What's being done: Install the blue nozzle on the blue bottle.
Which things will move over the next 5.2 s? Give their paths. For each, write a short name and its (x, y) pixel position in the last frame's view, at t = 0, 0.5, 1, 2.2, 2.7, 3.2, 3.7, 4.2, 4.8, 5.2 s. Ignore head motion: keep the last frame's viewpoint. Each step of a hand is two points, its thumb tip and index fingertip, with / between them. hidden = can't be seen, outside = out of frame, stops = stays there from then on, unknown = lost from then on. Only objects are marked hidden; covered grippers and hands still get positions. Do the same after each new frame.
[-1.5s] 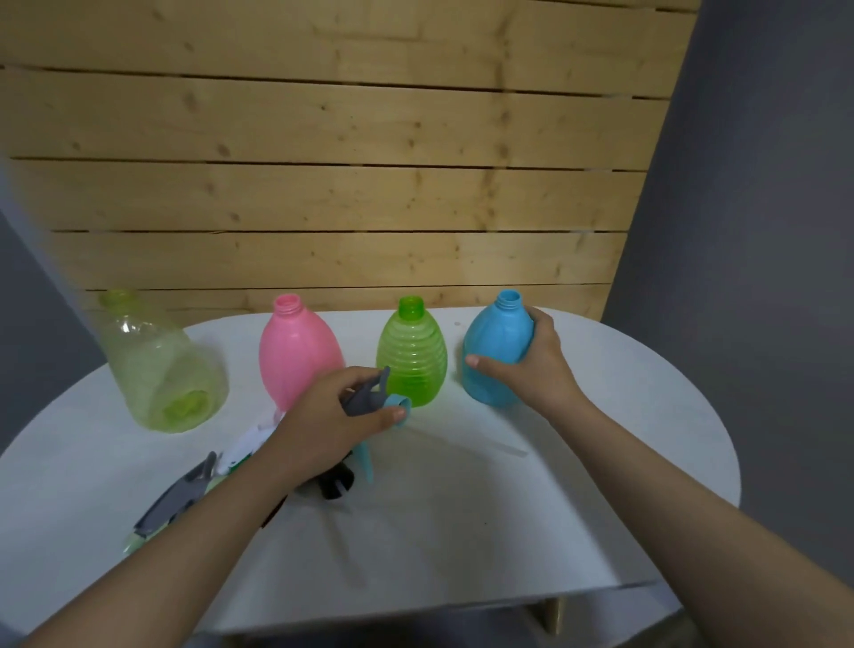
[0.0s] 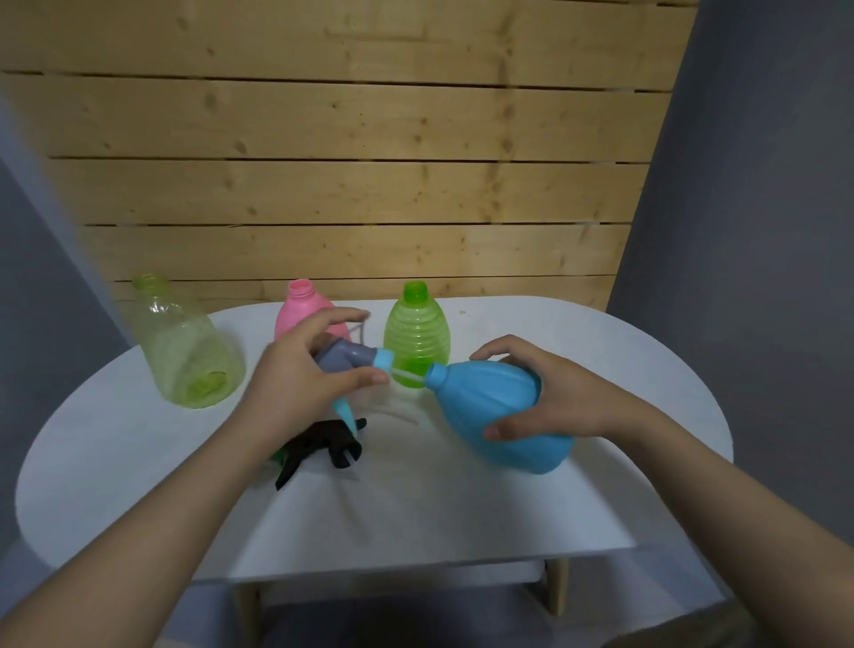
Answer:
blue bottle: (500, 412) (489, 448) (443, 382) (441, 384) (447, 372) (447, 394) (436, 377) (432, 382) (435, 371) (430, 379)
blue and gray spray nozzle: (336, 361) (356, 427) (323, 416) (321, 415) (317, 418) (330, 424) (322, 414) (319, 410) stops
left hand: (391, 376)/(372, 313) (415, 435)/(417, 405) (372, 397)/(369, 384) (382, 410)/(370, 386) (377, 390)/(366, 388) (387, 421)/(370, 383) (379, 407)/(360, 382) (374, 400)/(360, 379) stops
right hand: (485, 431)/(474, 360) (469, 445)/(428, 401) (483, 388)/(464, 337) (473, 378)/(458, 340) (481, 397)/(467, 327) (470, 364)/(447, 373) (485, 339)/(454, 351) (478, 376)/(459, 348) (475, 402)/(460, 334) (477, 396)/(459, 342)

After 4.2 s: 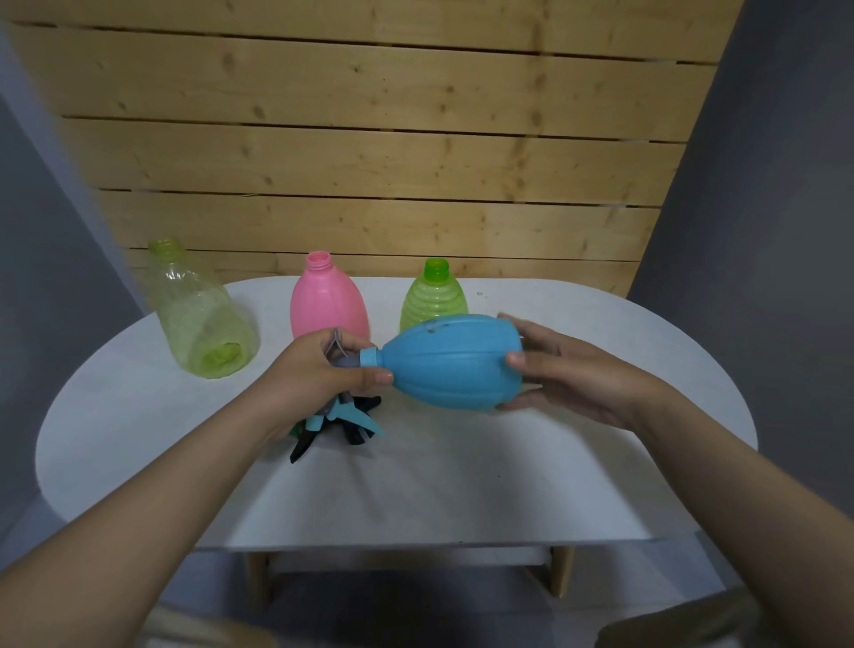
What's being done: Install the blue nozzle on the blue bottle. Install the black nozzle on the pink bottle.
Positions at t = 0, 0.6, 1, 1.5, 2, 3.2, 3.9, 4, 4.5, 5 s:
blue bottle: (452, 362) (456, 351) (451, 359) (450, 353) (452, 361) (532, 371) (536, 323) stops
blue and gray spray nozzle: (336, 385) (337, 386) (332, 385) (331, 384) (333, 383) (427, 301) (542, 237) stops
left hand: (392, 378)/(377, 356) (394, 380)/(379, 357) (388, 380)/(373, 356) (389, 374)/(371, 354) (387, 377)/(376, 352) (431, 324)/(422, 298) (444, 340)/(452, 342) (444, 341)/(451, 343) (427, 344)/(436, 349) (371, 368)/(376, 366)
right hand: (501, 358)/(479, 328) (496, 384)/(482, 314) (499, 379)/(481, 322) (507, 332)/(491, 295) (508, 346)/(479, 339) (513, 370)/(508, 317) (522, 322)/(556, 285) (520, 321)/(555, 283) (530, 331)/(574, 288) (485, 343)/(493, 322)

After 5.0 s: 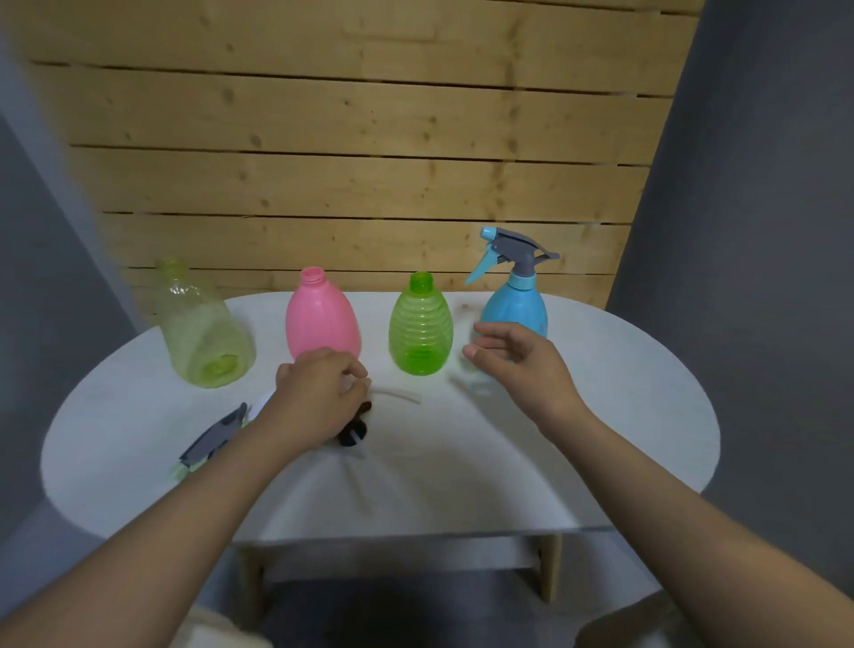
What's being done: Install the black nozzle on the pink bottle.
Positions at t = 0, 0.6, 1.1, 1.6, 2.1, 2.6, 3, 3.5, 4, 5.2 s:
pink bottle: (322, 319) (322, 319) (322, 319) (322, 319) (322, 319) (322, 319) (322, 319) (316, 321) (482, 346) (492, 379)
black spray nozzle: (350, 428) (350, 428) (322, 413) (324, 406) (316, 383) (243, 374) (203, 384) (213, 380) (244, 351) (276, 346)
left hand: (360, 374)/(365, 372) (351, 410)/(339, 376) (358, 423)/(343, 405) (364, 425)/(342, 406) (356, 399)/(333, 377) (294, 382)/(280, 355) (267, 389)/(248, 361) (272, 385)/(254, 356) (290, 337)/(272, 327) (317, 336)/(294, 317)
right hand: (465, 348)/(473, 329) (415, 340)/(434, 318) (400, 330)/(443, 290) (403, 343)/(439, 303) (408, 347)/(441, 303) (368, 315)/(388, 271) (301, 337)/(354, 283) (295, 342)/(338, 279) (466, 360)/(468, 288) (488, 409)/(465, 327)

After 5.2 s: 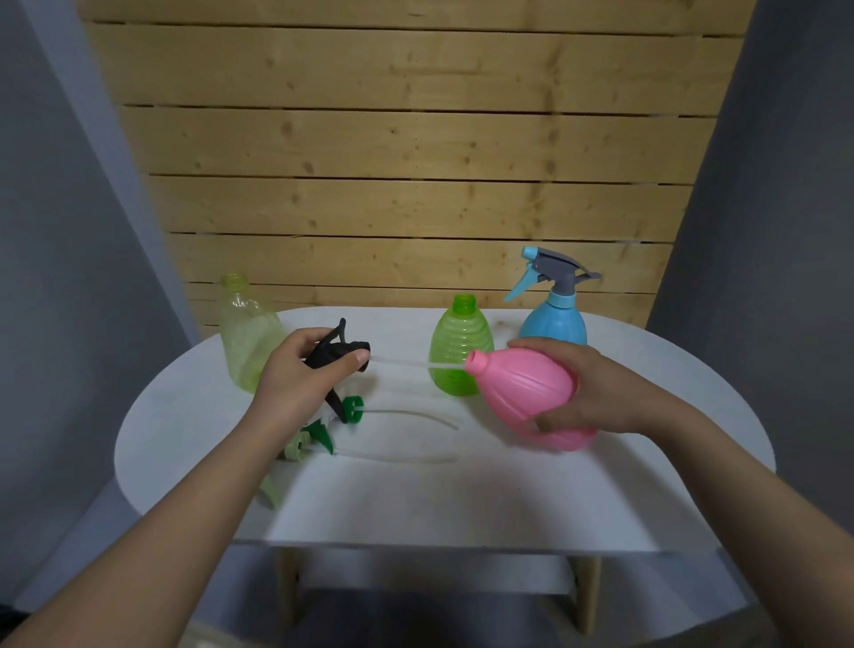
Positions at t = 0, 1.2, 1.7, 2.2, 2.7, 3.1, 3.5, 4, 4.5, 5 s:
pink bottle: (532, 395) (513, 439) (476, 368) (473, 376) (464, 367) (470, 375) (466, 372) (473, 368) (478, 374) (469, 322)
black spray nozzle: (331, 357) (391, 412) (368, 398) (364, 397) (358, 395) (363, 399) (360, 400) (363, 399) (366, 401) (369, 255)
left hand: (364, 349)/(343, 330) (435, 421)/(439, 394) (412, 384)/(409, 359) (417, 384)/(416, 368) (408, 380)/(403, 366) (413, 387)/(403, 369) (410, 386)/(398, 370) (411, 387)/(394, 369) (421, 390)/(402, 367) (395, 318)/(413, 314)
right hand: (528, 425)/(506, 343) (496, 410)/(471, 398) (516, 363)/(501, 328) (520, 338)/(489, 350) (525, 337)/(493, 369) (523, 339)/(491, 361) (516, 362)/(494, 345) (516, 347)/(495, 358) (514, 349)/(504, 365) (513, 334)/(489, 331)

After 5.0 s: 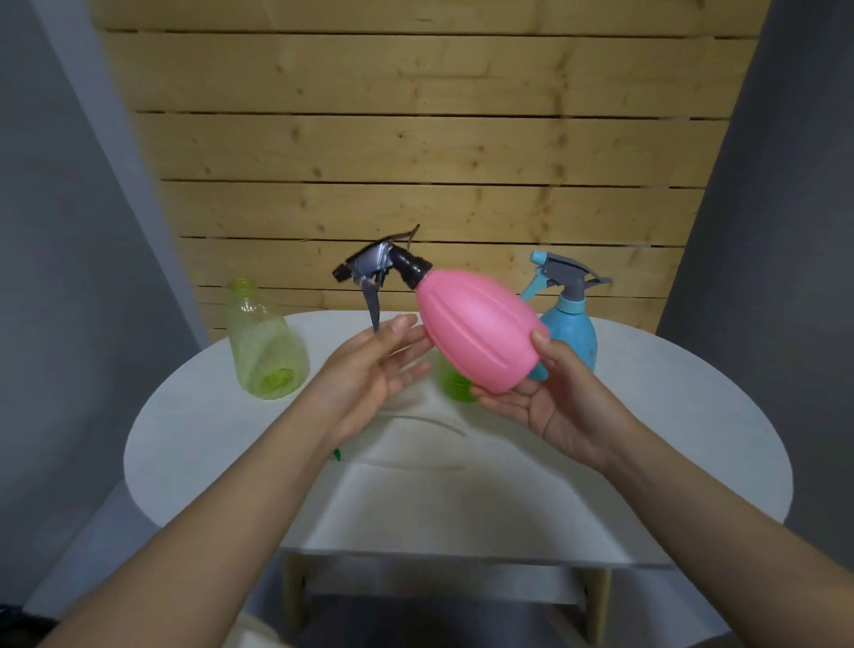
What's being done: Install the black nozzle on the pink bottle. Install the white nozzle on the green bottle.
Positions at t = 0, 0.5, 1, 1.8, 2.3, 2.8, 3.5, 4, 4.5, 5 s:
pink bottle: (478, 327) (404, 320) (368, 344) (376, 341) stops
black spray nozzle: (378, 261) (341, 231) (352, 267) stops
ribbed green bottle: (455, 383) (455, 383) (455, 383) (455, 383) (455, 383) (462, 348) (543, 392) (545, 397) (528, 409) (523, 430)
white and green spray nozzle: (337, 444) (337, 444) (337, 444) (318, 405) (323, 375) (312, 360) (339, 348) (356, 346) (406, 369) (430, 399)
left hand: (403, 324)/(421, 320) (415, 320)/(369, 294) (388, 362)/(353, 309) (374, 409)/(331, 407) (378, 399)/(358, 369) (380, 391)/(371, 359) (375, 350)/(350, 324) (383, 350)/(349, 319) (437, 387)/(410, 333) (462, 427)/(460, 388)
right hand: (522, 340)/(498, 336) (433, 367)/(452, 336) (439, 373)/(446, 355) (450, 377)/(457, 358) (453, 354)/(493, 327) (438, 360)/(483, 319) (524, 424)/(530, 337) (522, 428)/(526, 340) (506, 438)/(506, 355) (500, 452)/(484, 379)

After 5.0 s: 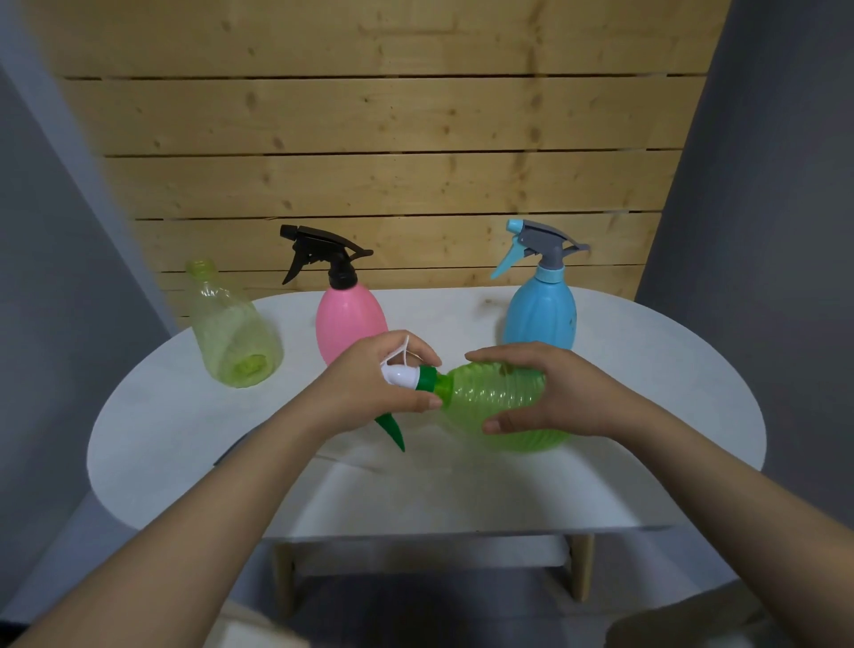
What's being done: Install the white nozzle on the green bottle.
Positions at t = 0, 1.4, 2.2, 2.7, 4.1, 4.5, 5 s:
ribbed green bottle: (503, 405) (467, 366) (477, 378) (459, 367) (457, 358) (463, 370) (465, 365)
white and green spray nozzle: (392, 381) (351, 381) (357, 402) (348, 393) stops
left hand: (442, 405)/(438, 366) (400, 366)/(396, 341) (408, 400)/(405, 366) (395, 376)/(394, 354) (391, 370)/(392, 353) (399, 390)/(394, 359) (402, 389)/(396, 359)
right hand: (482, 428)/(463, 354) (508, 338)/(482, 342) (513, 320)/(497, 390) (501, 351)/(481, 332) (513, 351)/(487, 333) (514, 336)/(485, 368) (514, 337)/(486, 339)

